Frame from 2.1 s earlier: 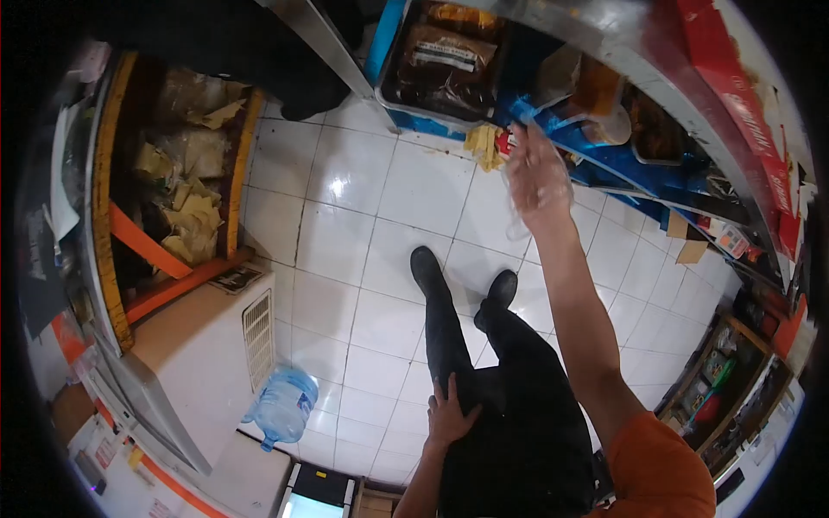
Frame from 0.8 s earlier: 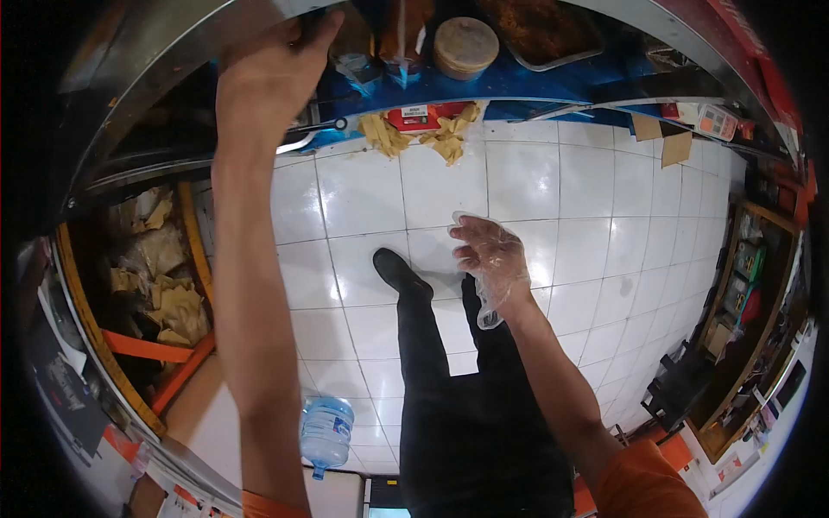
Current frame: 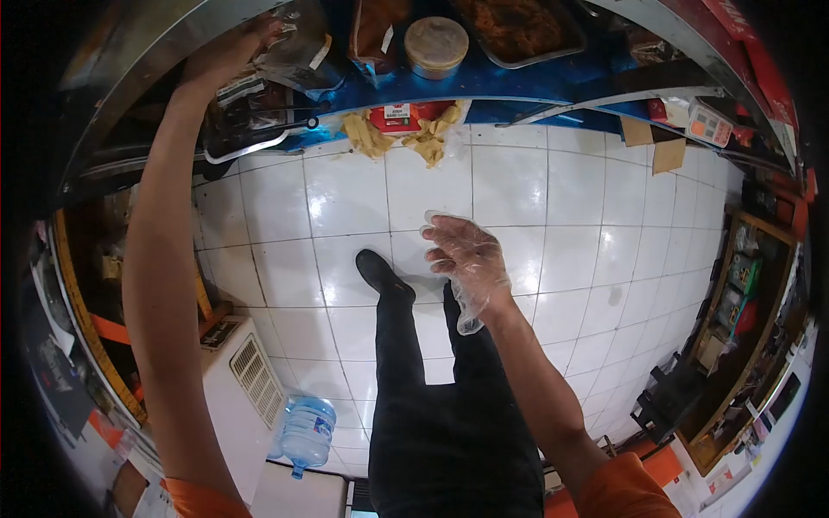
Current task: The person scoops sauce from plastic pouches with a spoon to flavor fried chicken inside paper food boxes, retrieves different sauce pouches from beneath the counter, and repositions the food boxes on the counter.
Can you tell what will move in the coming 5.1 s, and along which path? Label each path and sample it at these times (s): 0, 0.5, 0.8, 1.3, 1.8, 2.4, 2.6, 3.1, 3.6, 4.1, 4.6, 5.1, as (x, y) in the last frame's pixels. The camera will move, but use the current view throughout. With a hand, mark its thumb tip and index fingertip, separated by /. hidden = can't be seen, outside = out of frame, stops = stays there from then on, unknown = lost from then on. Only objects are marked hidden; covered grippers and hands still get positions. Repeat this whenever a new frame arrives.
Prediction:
clear pouch of dark brown sauce: (301, 47) (302, 54) (243, 83) (129, 330) (103, 341) (166, 398) (163, 420) hidden hidden hidden hidden hidden
black long-handled measuring spoon: (269, 127) (269, 127) (269, 127) hidden hidden (246, 117) (230, 149) hidden hidden hidden hidden hidden
left hand: (272, 26)/(267, 27) (292, 26)/(284, 14) (193, 71)/(195, 81) (97, 330)/(108, 332) (76, 357)/(83, 359) (141, 413)/(156, 422) (147, 442)/(160, 446) unknown
right hand: (437, 232)/(435, 222) (441, 247)/(438, 235) (383, 217)/(384, 202) (287, 124)/(295, 126) (327, 119)/(311, 114) (245, 114)/(247, 114) (271, 165)/(258, 155) unknown

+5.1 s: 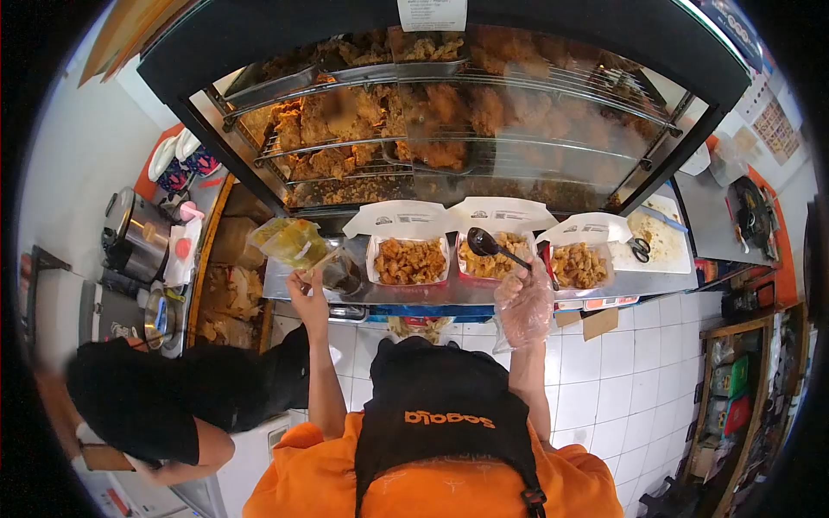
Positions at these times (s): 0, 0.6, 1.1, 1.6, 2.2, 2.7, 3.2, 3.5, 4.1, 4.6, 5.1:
clear pouch of dark brown sauce: (337, 271) (340, 275) (342, 275) (335, 281) (333, 282) (318, 292) (397, 267) (427, 264) (452, 246) (451, 235) (453, 233)
black long-handled measuring spoon: (510, 255) (498, 265) (471, 291) (476, 300) (476, 296) (487, 280) (521, 257) (526, 265) stops
left hand: (317, 272)/(304, 267) (322, 276)/(316, 267) (317, 281)/(316, 268) (310, 298)/(308, 285) (305, 291)/(309, 279) (284, 286)/(297, 278) (374, 233)/(385, 235) (421, 224)/(428, 227) (463, 216)/(461, 214) (467, 209)/(465, 206) (470, 204)/(460, 202)
right hand: (541, 262)/(529, 258) (527, 270)/(516, 265) (503, 294)/(488, 291) (500, 306)/(491, 302) (502, 304)/(492, 299) (514, 293)/(506, 286) (542, 265)/(533, 258) (544, 273)/(533, 265) (536, 270)/(527, 265) stops

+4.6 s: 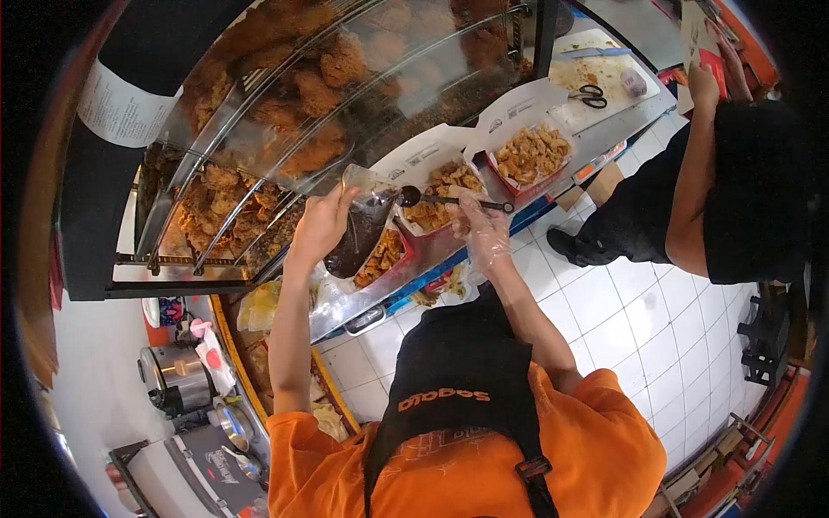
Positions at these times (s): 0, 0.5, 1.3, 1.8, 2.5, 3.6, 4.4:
clear pouch of dark brown sauce: (359, 225) (359, 223) (353, 222) (354, 224) (354, 225) (274, 310) (264, 383)
left hand: (353, 194)/(354, 190) (352, 187)/(346, 191) (348, 186)/(343, 184) (349, 190)/(347, 182) (342, 196)/(341, 189) (238, 335)/(251, 316) (237, 409)/(246, 393)
right hand: (467, 197)/(456, 199) (469, 196)/(458, 195) (468, 197)/(459, 195) (468, 200)/(458, 201) (467, 198)/(457, 202) (444, 204)/(444, 195) (471, 198)/(471, 192)

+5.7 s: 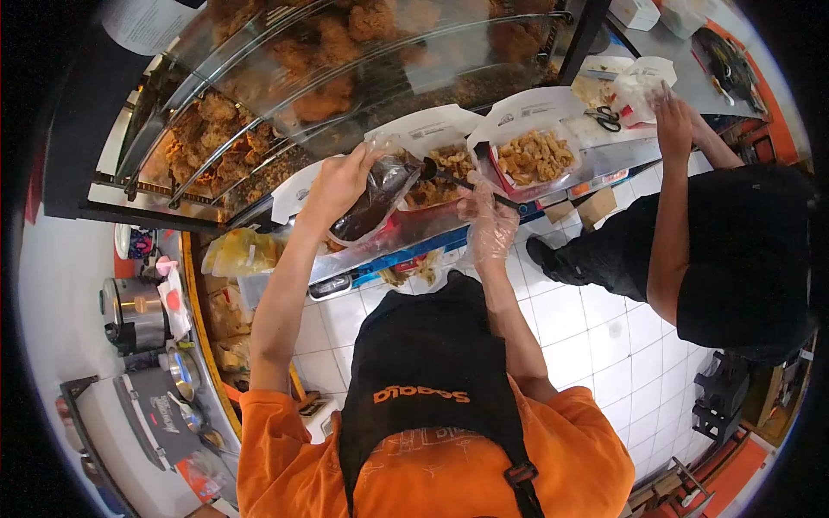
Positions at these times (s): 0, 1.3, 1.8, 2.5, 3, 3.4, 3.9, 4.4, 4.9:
clear pouch of dark brown sauce: (378, 192) (376, 187) (353, 172) (271, 253) (289, 267) (330, 221) (355, 176) stops
black long-handled measuring spoon: (470, 186) (469, 182) (474, 175) (476, 164) (472, 169) (456, 176) (466, 182) stops
left hand: (377, 157)/(369, 153) (369, 156)/(376, 143) (319, 162)/(326, 159) (223, 264)/(244, 251) (245, 265)/(263, 255) (296, 196)/(302, 195) (345, 142)/(337, 144) (359, 136)/(356, 132) (360, 141)/(357, 138)
right hand: (483, 185)/(472, 184) (487, 181)/(473, 182) (491, 176)/(479, 179) (477, 171)/(476, 162) (473, 175)/(475, 164) (477, 174)/(469, 175) (483, 183)/(474, 177) stops

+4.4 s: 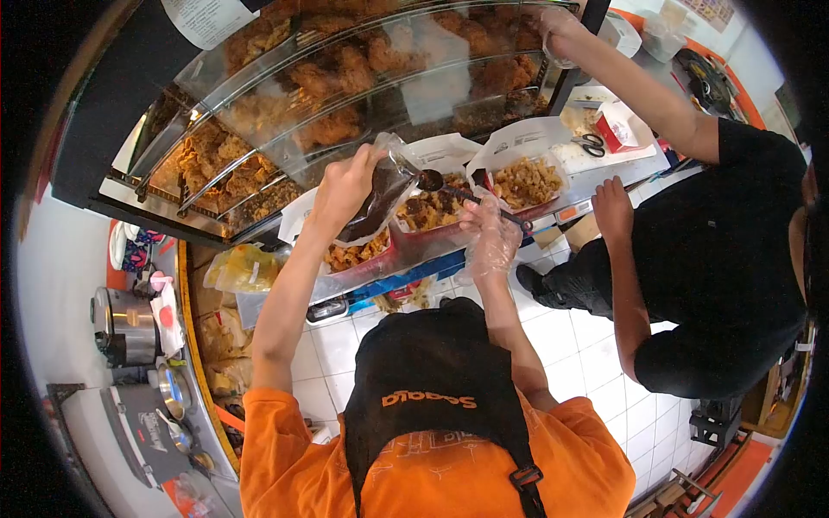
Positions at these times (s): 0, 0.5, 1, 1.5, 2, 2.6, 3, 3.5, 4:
clear pouch of dark brown sauce: (378, 192) (376, 194) (373, 188) (294, 286) (257, 344) (254, 356) stops
black long-handled measuring spoon: (473, 198) (471, 199) (485, 187) (472, 189) (487, 208) (460, 188) (457, 191) (433, 205) (428, 206)
left hand: (377, 157)/(374, 153) (376, 161)/(374, 159) (345, 172)/(347, 171) (252, 291)/(262, 281) (227, 358)/(235, 350) (222, 372)/(224, 365) (225, 377)/(228, 371) stops
right hand: (491, 198)/(478, 199) (488, 198)/(478, 199) (496, 192)/(487, 189) (480, 189)/(475, 184) (496, 204)/(491, 206) (466, 190)/(465, 185) (458, 190)/(460, 191) (439, 207)/(434, 202) (430, 211)/(427, 204)

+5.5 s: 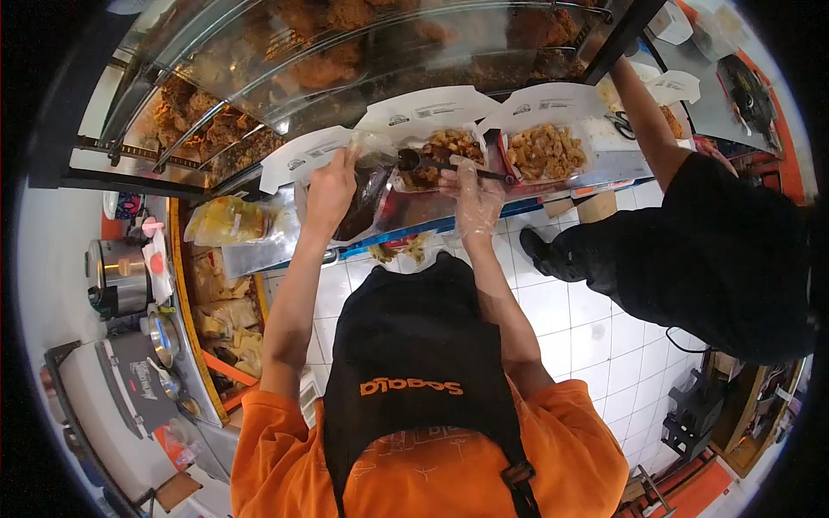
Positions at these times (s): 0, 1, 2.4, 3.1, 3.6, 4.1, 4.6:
clear pouch of dark brown sauce: (363, 188) (270, 276) (228, 350) (230, 334) (247, 341) (252, 408) (297, 433)
black long-handled measuring spoon: (452, 167) (431, 162) (438, 168) (476, 155) (498, 198) (366, 291) (331, 261)
left hand: (356, 155)/(347, 161) (236, 291)/(250, 279) (200, 378)/(212, 362) (197, 364)/(208, 347) (217, 367)/(223, 350) (236, 427)/(239, 414) (280, 444)/(289, 440)
right hand: (468, 163)/(456, 161) (432, 170)/(428, 165) (442, 168)/(440, 160) (481, 155)/(477, 150) (525, 209)/(514, 205) (378, 288)/(376, 289) (330, 256)/(329, 259)

